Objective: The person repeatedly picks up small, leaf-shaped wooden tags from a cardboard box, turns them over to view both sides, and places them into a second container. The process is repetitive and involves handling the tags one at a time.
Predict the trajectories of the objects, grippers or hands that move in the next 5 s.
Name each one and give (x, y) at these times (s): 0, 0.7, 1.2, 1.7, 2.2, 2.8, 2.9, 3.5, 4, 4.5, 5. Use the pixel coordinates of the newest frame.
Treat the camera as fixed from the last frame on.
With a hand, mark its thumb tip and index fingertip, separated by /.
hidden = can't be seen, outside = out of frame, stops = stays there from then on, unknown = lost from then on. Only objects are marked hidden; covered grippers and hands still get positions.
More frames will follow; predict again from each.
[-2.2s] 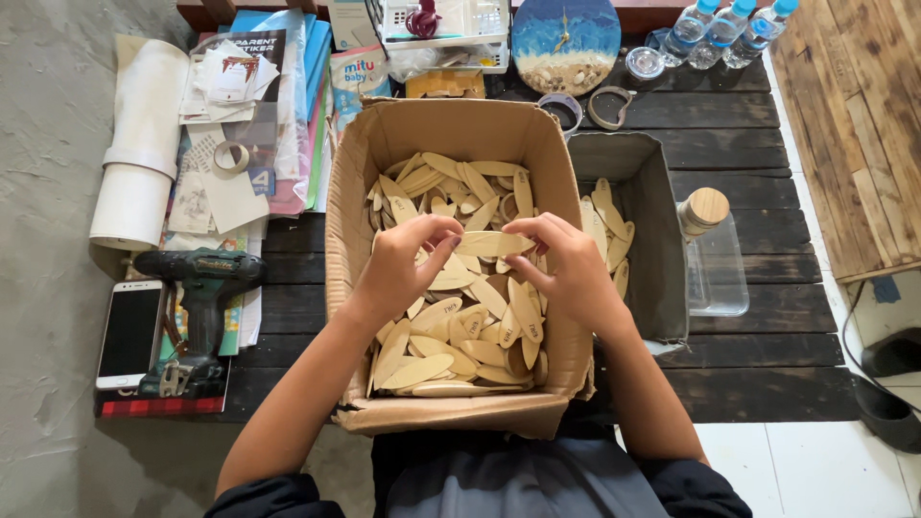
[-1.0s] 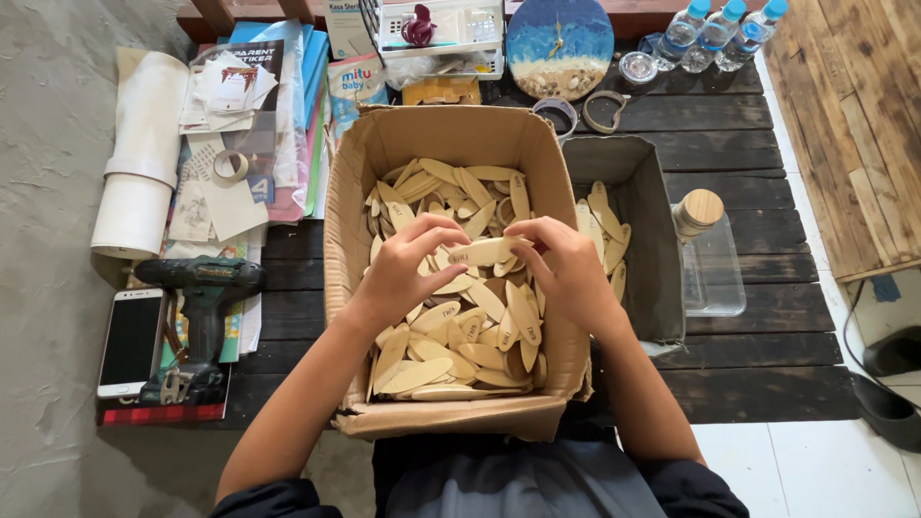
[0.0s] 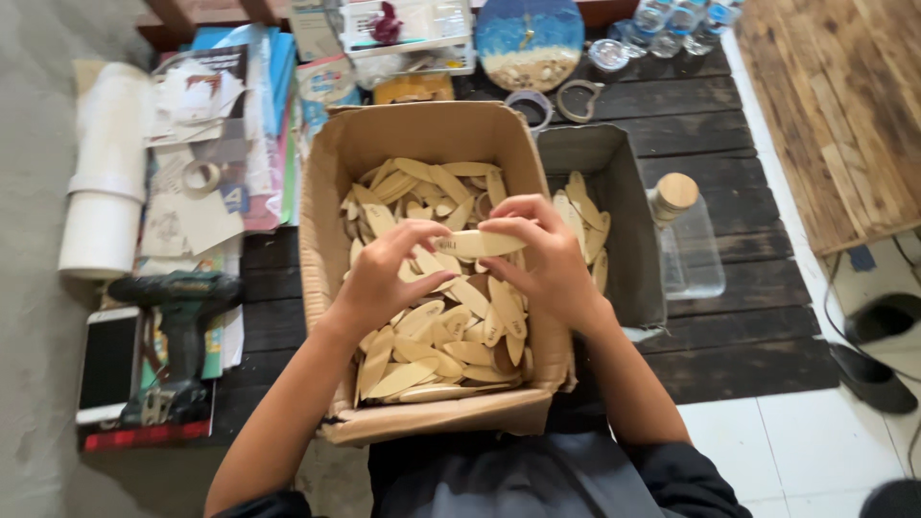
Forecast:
leaf-shaped wooden tag: (479, 243) (584, 279) hidden hidden hidden hidden hidden hidden hidden hidden hidden
leaf-shaped wooden tag: hidden hidden hidden hidden hidden (462, 243) (453, 233) (453, 247) (458, 258) (456, 219) (455, 225)
left hand: (454, 272)/(452, 240) (464, 279)/(465, 237) (451, 263)/(451, 249) (432, 247)/(435, 231) (494, 193)/(493, 172) (475, 255)/(473, 230) (460, 244)/(462, 220) (422, 308)/(404, 247) (452, 281)/(442, 212) (441, 238)/(435, 202) (431, 238)/(429, 218)
right hand: (478, 262)/(481, 229) (599, 292)/(624, 253) (507, 260)/(503, 239) (465, 303)/(460, 297) (483, 248)/(492, 233) (468, 263)/(479, 243) (466, 261)/(474, 252) (483, 264)/(481, 242) (491, 261)/(487, 245) (482, 220)/(478, 202) (483, 227)/(483, 203)

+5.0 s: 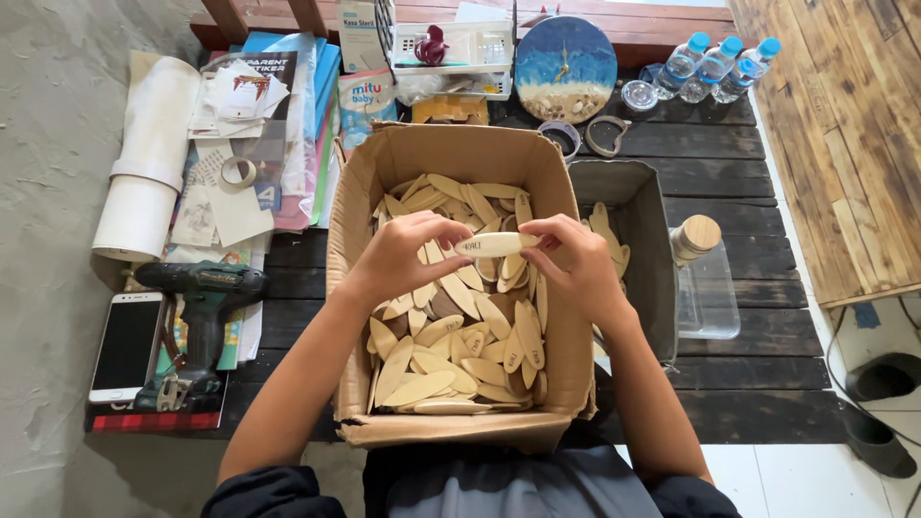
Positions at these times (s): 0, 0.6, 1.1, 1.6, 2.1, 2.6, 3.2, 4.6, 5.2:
right hand: (520, 249)/(522, 226) (522, 251)/(523, 227) (524, 249)/(525, 232) (525, 248)/(526, 233) (525, 249)/(526, 236) (529, 249)/(527, 236) (532, 246)/(528, 243) (520, 259)/(525, 238) (523, 256)/(522, 249)

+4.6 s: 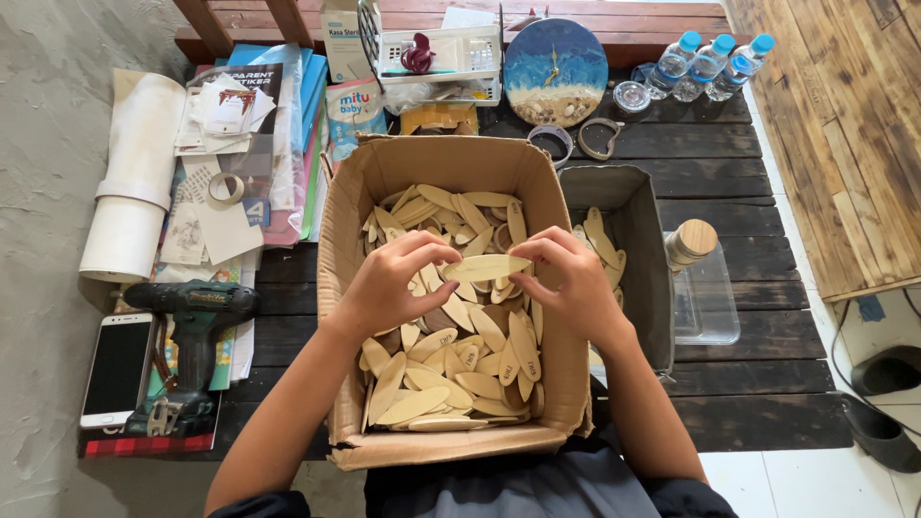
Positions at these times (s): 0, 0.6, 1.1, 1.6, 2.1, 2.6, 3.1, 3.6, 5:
leaf-shaped wooden tag: (486, 268) (479, 265) (478, 270) (483, 269) (484, 274) (609, 249) (592, 315) hidden hidden
leaf-shaped wooden tag: (455, 309) (455, 309) (455, 309) (455, 309) (455, 309) (455, 309) (455, 309) (449, 306) (485, 266)
left hand: (456, 278)/(458, 263) (456, 267)/(457, 261) (464, 282)/(460, 255) (463, 282)/(456, 263) (467, 287)/(462, 267) (449, 275)/(453, 230) (448, 284)/(456, 259) (433, 299)/(444, 281) (468, 276)/(468, 263)
right hand: (509, 275)/(512, 253) (512, 271)/(510, 264) (513, 269)/(509, 259) (504, 283)/(507, 253) (500, 285)/(502, 258) (618, 270)/(629, 250) (605, 330)/(622, 302) (586, 301)/(600, 278) (505, 273)/(505, 249)

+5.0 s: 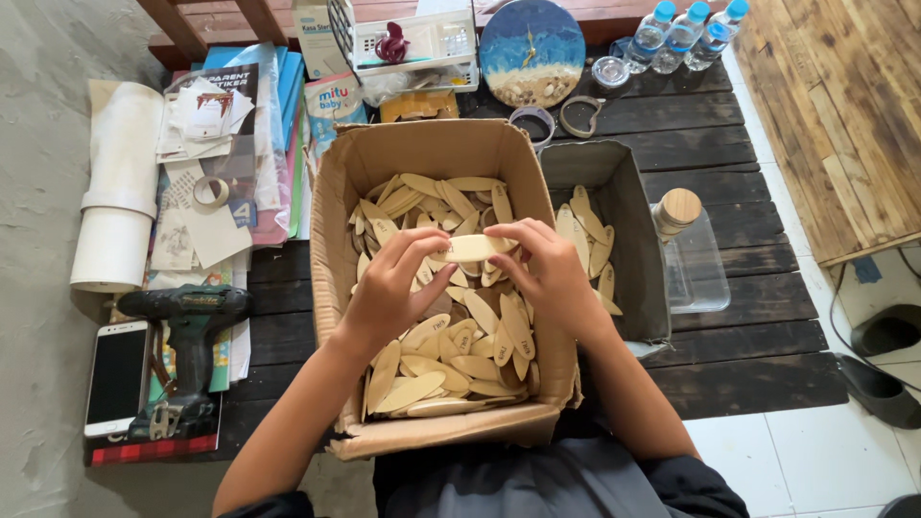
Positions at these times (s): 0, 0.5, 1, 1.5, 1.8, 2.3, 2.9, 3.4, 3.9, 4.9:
left hand: (453, 258)/(451, 245) (451, 270)/(437, 251) (449, 268)/(439, 249) (446, 265)/(439, 246) (446, 261)/(439, 244) (438, 261)/(439, 250) (434, 256)/(432, 257) (446, 263)/(448, 245) (444, 264)/(448, 250) (439, 262)/(441, 250)
right hand: (490, 253)/(488, 229) (487, 265)/(485, 242) (488, 264)/(488, 238) (490, 262)/(489, 236) (493, 263)/(493, 233) (493, 260)/(490, 239) (502, 249)/(495, 246) (506, 247)/(506, 244) (507, 247)/(504, 235) (502, 254)/(496, 245)

